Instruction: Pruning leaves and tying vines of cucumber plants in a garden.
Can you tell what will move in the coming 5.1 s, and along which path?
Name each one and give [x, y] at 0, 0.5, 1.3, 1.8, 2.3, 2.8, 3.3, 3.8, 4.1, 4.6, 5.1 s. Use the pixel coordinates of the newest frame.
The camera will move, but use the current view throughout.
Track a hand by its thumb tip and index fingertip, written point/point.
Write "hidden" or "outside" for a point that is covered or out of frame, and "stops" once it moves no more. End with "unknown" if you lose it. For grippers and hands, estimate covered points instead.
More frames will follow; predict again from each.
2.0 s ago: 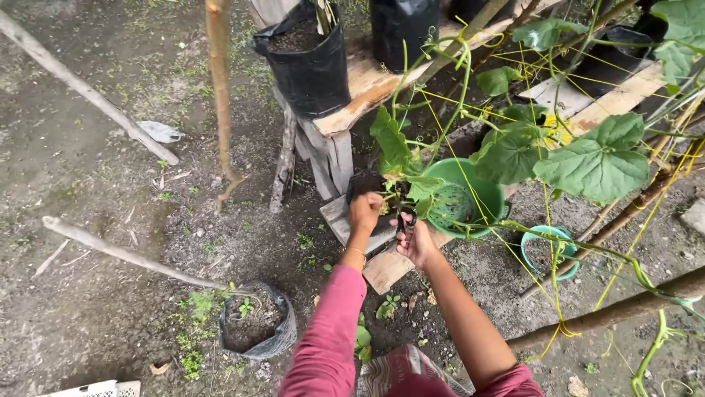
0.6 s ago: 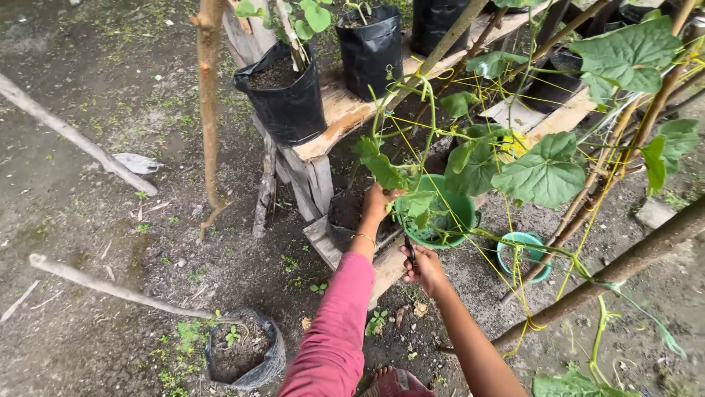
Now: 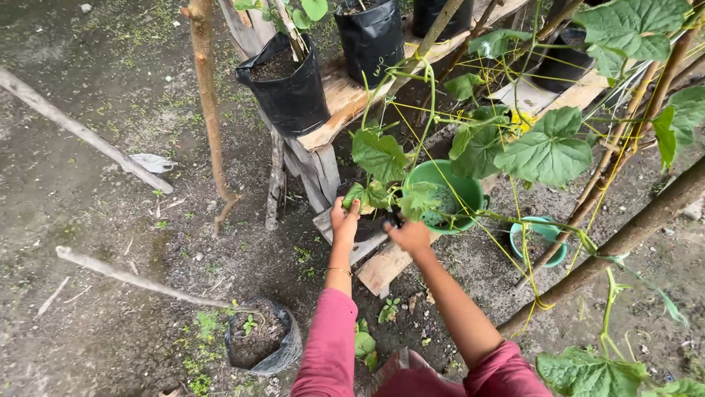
black-handled scissors: [394, 218] [380, 207] [379, 211] [380, 206] [378, 238] [426, 333] [537, 322] [587, 224] [593, 175] [573, 161] [604, 182]
small yellowish cucumber leaf: [357, 198] [342, 199] [332, 203] [339, 205] [353, 273] [390, 330] [390, 375] stops
left hand: [359, 197]/[355, 197] [340, 198]/[335, 198] [333, 208]/[329, 209] [337, 218]/[330, 218] [367, 278]/[363, 277] [431, 340]/[415, 334] [513, 286]/[519, 284] [543, 198]/[541, 196] [550, 176]/[548, 174] [559, 188]/[553, 185] [584, 219]/[572, 216]
right hand: [383, 223]/[395, 218] [380, 195]/[369, 199] [373, 200]/[376, 214] [371, 200]/[368, 201] [381, 240]/[373, 238] [423, 330]/[421, 335] [534, 326]/[521, 319] [585, 229]/[573, 224] [593, 180]/[580, 179] [577, 165]/[560, 167] [615, 188]/[594, 193]

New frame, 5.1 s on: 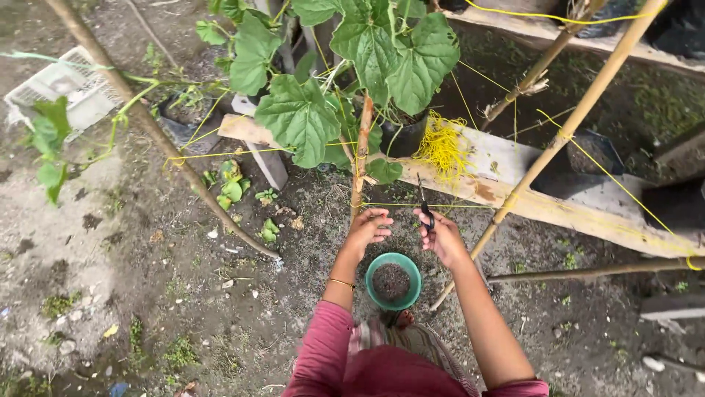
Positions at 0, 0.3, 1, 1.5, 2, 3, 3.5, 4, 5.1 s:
black-handled scissors: [425, 210] [419, 205] [404, 147] [402, 142] [405, 140] [392, 168] [386, 168] [401, 137] [394, 119]
bunch of cucumber leaves: [383, 171] [383, 171] [370, 145] [393, 153] [398, 151] [387, 177] [391, 187] [390, 160] [381, 142]
left hand: [385, 217]/[387, 211] [380, 214]/[382, 209] [380, 152]/[377, 144] [387, 143]/[370, 147] [386, 148]/[379, 149] [367, 187]/[370, 174] [378, 187]/[379, 175] [375, 139]/[369, 136] [363, 132]/[355, 139]
right hand: [421, 216]/[414, 211] [415, 212]/[408, 208] [401, 146]/[400, 154] [399, 142]/[402, 148] [397, 138]/[400, 144] [393, 167]/[382, 171] [384, 175]/[377, 175] [402, 143]/[395, 146] [393, 122]/[387, 129]

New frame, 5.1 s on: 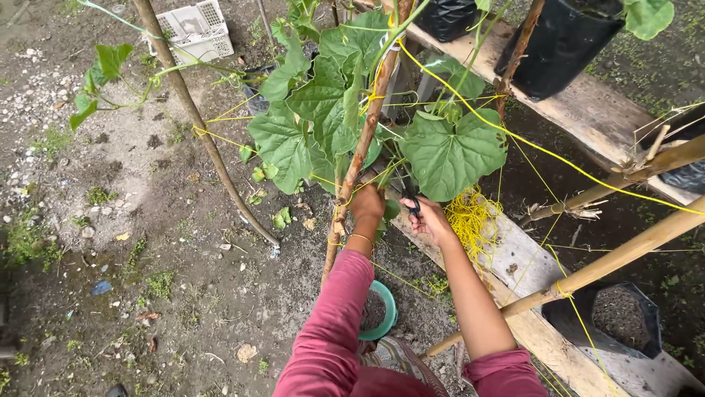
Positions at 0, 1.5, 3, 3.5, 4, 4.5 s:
black-handled scissors: [410, 196] [403, 204] [431, 231] [431, 225] [426, 214] [429, 214]
bunch of cucumber leaves: [389, 212] [394, 231] [361, 199] [403, 210] [406, 216] [396, 222]
left hand: [383, 189]/[374, 192] [392, 205]/[381, 202] [393, 164]/[388, 174] [406, 181]/[399, 178] [415, 192]/[405, 190] [402, 194]/[395, 197]
right hand: [405, 200]/[399, 202] [398, 199]/[398, 205] [425, 234]/[425, 235] [426, 223]/[421, 230] [420, 210]/[423, 219] [421, 216]/[422, 222]

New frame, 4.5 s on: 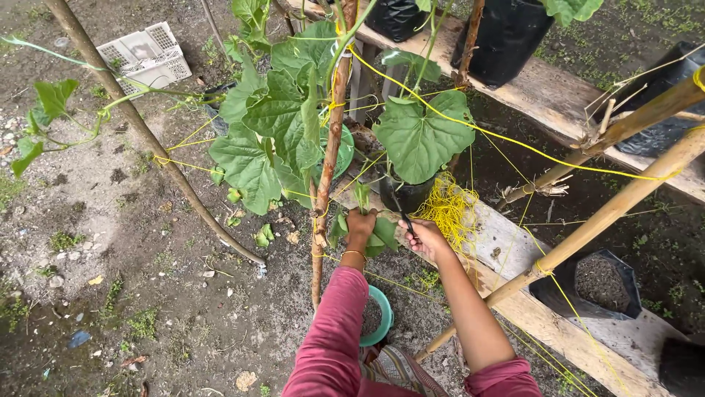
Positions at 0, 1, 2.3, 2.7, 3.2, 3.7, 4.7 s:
black-handled scissors: [405, 219] [400, 222] [401, 209] [390, 202] [391, 202] [395, 204] [376, 189]
bunch of cucumber leaves: [374, 232] [380, 221] [365, 220] [375, 180] [377, 152] [371, 201] [363, 213]
left hand: [377, 204]/[370, 207] [378, 202]/[366, 201] [377, 205]/[372, 205] [386, 166]/[386, 144] [398, 158]/[395, 132] [374, 204]/[372, 187] [370, 204]/[363, 203]
right hand: [397, 223]/[399, 229] [396, 223]/[393, 229] [401, 208]/[397, 209] [385, 200]/[386, 200] [387, 206]/[392, 204] [395, 199]/[392, 199] [375, 186]/[374, 192]

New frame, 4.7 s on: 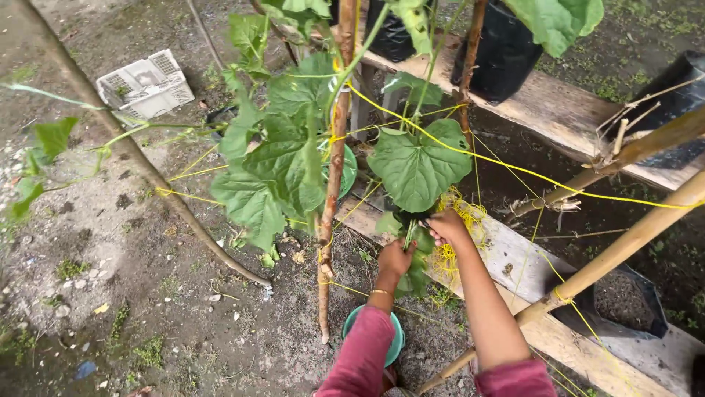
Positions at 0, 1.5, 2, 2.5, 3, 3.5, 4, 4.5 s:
black-handled scissors: [422, 224] [281, 273] [287, 269] [273, 303] [293, 317] [322, 307] [347, 305] [395, 233]
bunch of cucumber leaves: [412, 254] [228, 287] [221, 304] [225, 330] [256, 340] [255, 316] [255, 372] [255, 372]
left hand: [417, 241]/[407, 240] [244, 286]/[233, 273] [221, 299]/[219, 283] [235, 325]/[234, 313] [257, 334]/[261, 320] [252, 303]/[247, 285] [229, 291]/[235, 278] [336, 195]/[338, 169]
right hand: [421, 221]/[420, 227] [282, 291]/[280, 272] [284, 283]/[284, 264] [275, 313]/[270, 308] [298, 332]/[289, 322] [326, 326]/[309, 313] [348, 333]/[332, 308] [398, 265]/[364, 233]

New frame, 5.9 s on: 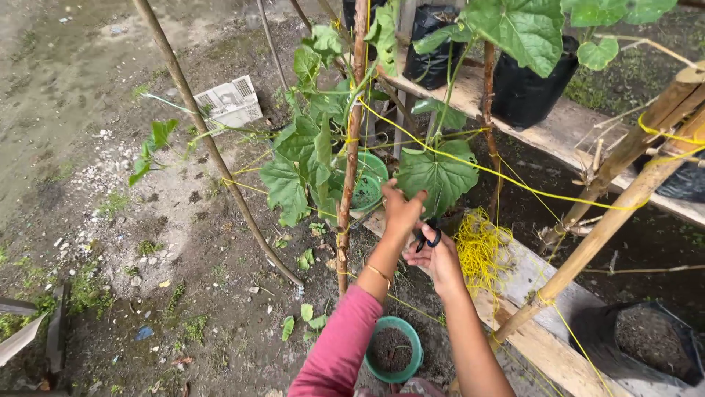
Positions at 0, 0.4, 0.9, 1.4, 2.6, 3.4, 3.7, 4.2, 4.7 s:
black-handled scissors: [424, 233] [422, 240] [411, 236] [443, 288] outside outside outside outside outside
left hand: [421, 191]/[398, 178] [425, 188]/[424, 193] [410, 192]/[417, 192] [442, 236]/[451, 235] outside outside outside outside outside
right hand: [424, 227]/[413, 227] [421, 231]/[410, 229] [405, 233]/[399, 231] [428, 291]/[432, 280] outside outside outside outside outside

